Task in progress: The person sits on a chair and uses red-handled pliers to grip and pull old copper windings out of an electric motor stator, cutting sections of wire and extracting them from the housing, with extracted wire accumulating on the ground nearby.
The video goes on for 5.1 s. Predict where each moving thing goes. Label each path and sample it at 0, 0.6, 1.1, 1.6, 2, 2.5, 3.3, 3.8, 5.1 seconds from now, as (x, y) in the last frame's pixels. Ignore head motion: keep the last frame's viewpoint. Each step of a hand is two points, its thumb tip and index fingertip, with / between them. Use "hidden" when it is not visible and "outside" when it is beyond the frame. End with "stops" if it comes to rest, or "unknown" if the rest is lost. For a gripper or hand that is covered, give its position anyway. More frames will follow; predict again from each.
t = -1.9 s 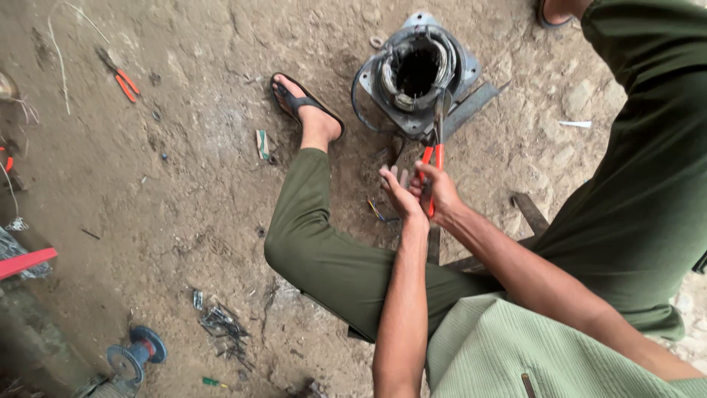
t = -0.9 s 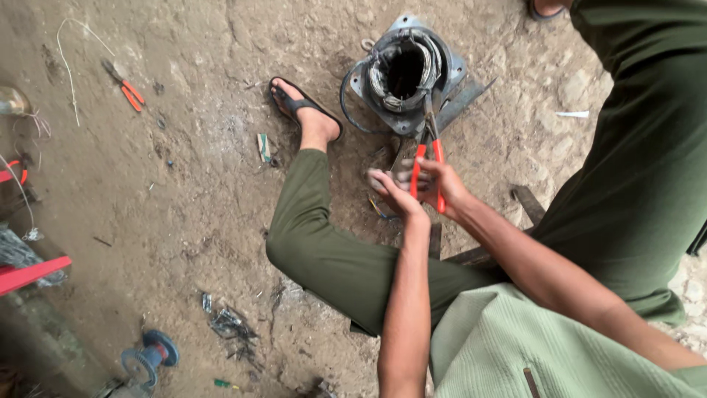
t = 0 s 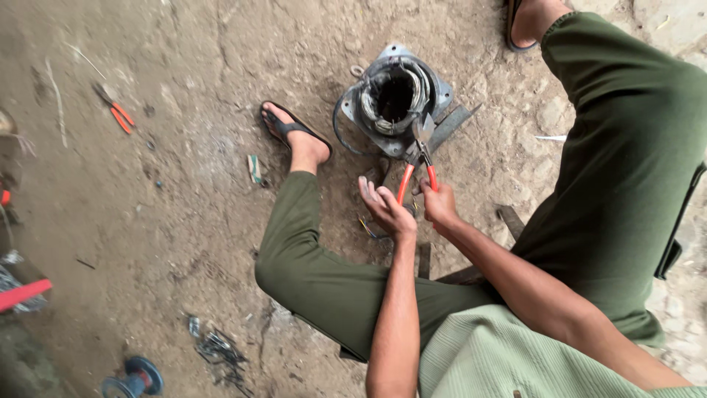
large red-handled cutting pliers: (420, 158) (421, 156) (429, 144) (444, 149) (443, 154) (456, 140) (473, 142) (435, 168) (431, 180)
left hand: (379, 188)/(359, 178) (353, 179)/(350, 171) (370, 185)/(379, 184) (388, 143)/(374, 137) (397, 106)/(385, 87) (391, 93)/(387, 94) (385, 139)/(377, 132) (367, 116)/(363, 115) (380, 127)/(381, 134)
right hand: (420, 174)/(413, 189) (423, 161)/(395, 182) (410, 158)/(411, 173) (426, 164)/(420, 170) (425, 140)/(422, 153) (437, 148)/(433, 157) (457, 160)/(455, 163) (434, 193)/(425, 192) (435, 198)/(425, 203)

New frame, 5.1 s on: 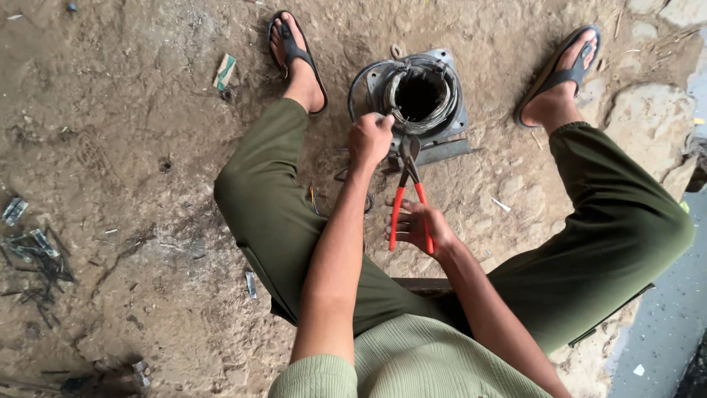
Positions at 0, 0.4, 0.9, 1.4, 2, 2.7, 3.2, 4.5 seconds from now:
large red-handled cutting pliers: (409, 186) (404, 180) (423, 188) (438, 161) (438, 159) (439, 155) stops
left hand: (394, 114)/(387, 121) (378, 117)/(373, 122) (409, 152)/(407, 171) (441, 160)/(437, 186) (437, 159)/(435, 169) (438, 155)/(446, 158) (429, 153)/(435, 158) (382, 144)/(378, 155)
right hand: (406, 203)/(390, 203) (404, 194)/(378, 193) (420, 215)/(429, 193) (452, 209)/(472, 165) (448, 197)/(465, 158) (461, 188)/(466, 153) (458, 185)/(463, 150) (441, 198)/(460, 164)

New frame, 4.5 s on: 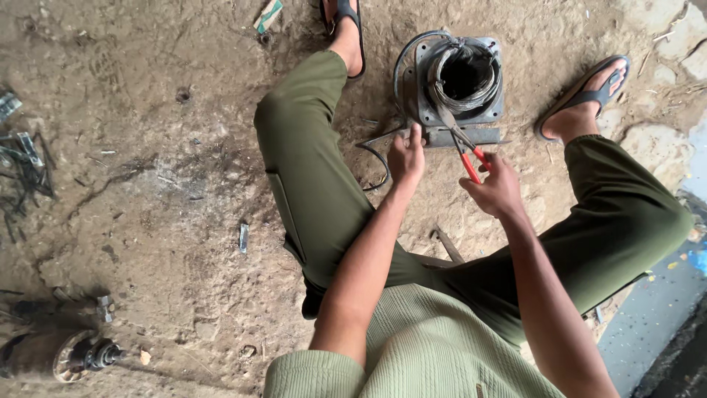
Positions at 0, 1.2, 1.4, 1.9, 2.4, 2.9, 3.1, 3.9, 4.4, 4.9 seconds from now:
large red-handled cutting pliers: (461, 142) (437, 125) (436, 125) (426, 123) (427, 112) (422, 128) (419, 129) (417, 127) (415, 121) (449, 116)
left hand: (416, 118)/(405, 132) (438, 119)/(422, 117) (436, 122)/(425, 115) (422, 105)/(407, 106) (413, 80)/(400, 72) (387, 137)/(379, 132) (364, 137)/(364, 140) (354, 118)/(364, 121) (368, 117)/(385, 128) (395, 114)/(405, 121)
right hand: (459, 183)/(483, 156) (420, 167)/(458, 137) (417, 166)/(455, 139) (448, 150)/(443, 138) (440, 141)/(434, 130) (441, 143)/(411, 150) (428, 141)/(392, 145) (415, 125)/(391, 126) (412, 124)/(398, 126) (438, 134)/(416, 137)

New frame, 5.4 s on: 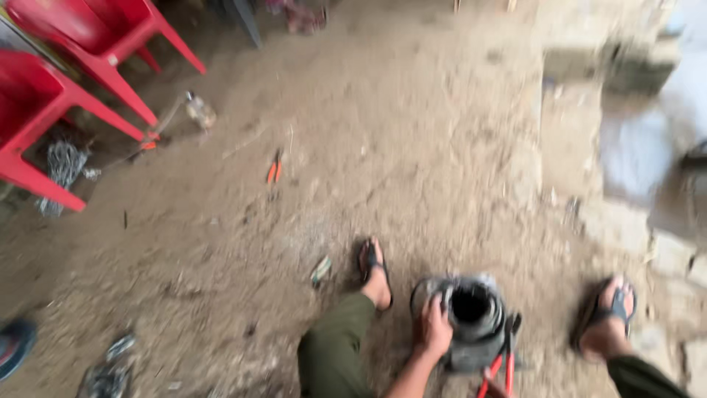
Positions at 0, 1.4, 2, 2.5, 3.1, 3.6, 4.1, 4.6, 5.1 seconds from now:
large red-handled cutting pliers: (504, 359) (514, 378) (508, 378) (508, 379) (523, 350) (535, 330) (524, 325) (517, 325) (520, 320)
left hand: (448, 303)/(441, 280) (451, 300)/(452, 290) (447, 313)/(452, 313) (470, 288)/(470, 291) (438, 365)/(435, 362) (463, 386)/(455, 360) (467, 391)/(459, 365) (468, 389)/(458, 366) (468, 384)/(457, 370)
right hand: (477, 339)/(470, 331) (497, 384)/(489, 385) (492, 386)/(484, 389) (492, 387)/(484, 392) (501, 368)/(515, 371) (543, 368)/(569, 337) (531, 362)/(554, 331) (514, 352)/(533, 334) (535, 361)/(550, 326)

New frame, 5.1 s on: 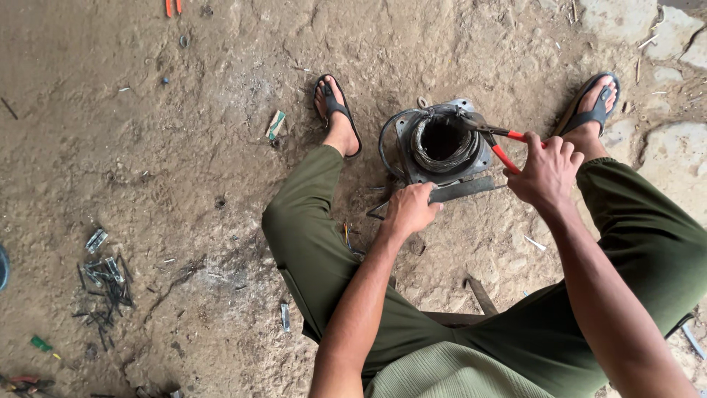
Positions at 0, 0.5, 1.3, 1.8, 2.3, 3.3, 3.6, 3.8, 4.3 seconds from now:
large red-handled cutting pliers: (496, 137) (493, 136) (499, 127) (509, 126) (497, 141) (471, 116) (470, 116) (477, 123) (483, 127)
black power cable: (381, 142) (381, 142) (381, 142) (381, 142) (383, 159) (385, 158) (386, 161) (391, 168) (404, 192)
left hand: (441, 207)/(431, 196) (442, 209)/(432, 192) (450, 134)/(444, 131) (451, 114)/(445, 122) (421, 78)/(409, 77) (411, 109)/(401, 115) (411, 111)/(405, 114) (409, 114)/(404, 115) (418, 126)/(413, 126)
right hand: (507, 174)/(527, 138) (495, 171)/(521, 135) (495, 165)/(521, 132) (505, 166)/(534, 132) (496, 175)/(522, 140) (521, 146)/(500, 110) (533, 144)/(504, 118) (528, 140)/(493, 121) (502, 158)/(488, 126)

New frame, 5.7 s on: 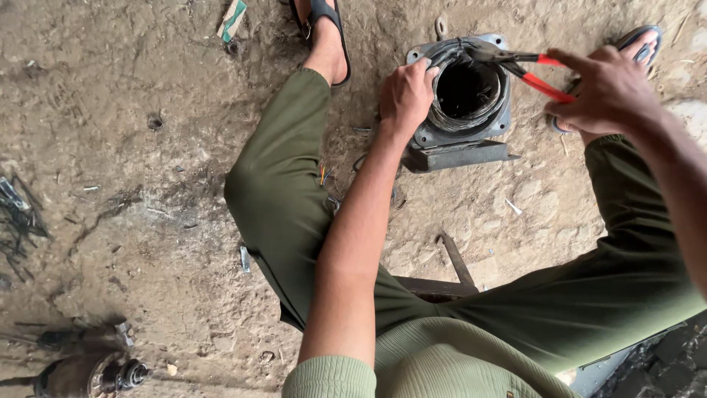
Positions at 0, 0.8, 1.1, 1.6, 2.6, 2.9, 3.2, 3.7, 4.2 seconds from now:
large red-handled cutting pliers: (519, 64) (522, 57) (524, 66) (514, 86) (518, 68) (519, 88) (515, 93) (515, 90) (523, 66)
right hand: (547, 114)/(548, 55) (563, 82)/(532, 51) (543, 105)/(528, 63) (511, 135)/(510, 79) (547, 98)/(545, 98) (530, 112)/(530, 104) (528, 124)/(525, 111) (524, 134)/(548, 85) (538, 108)/(553, 52)

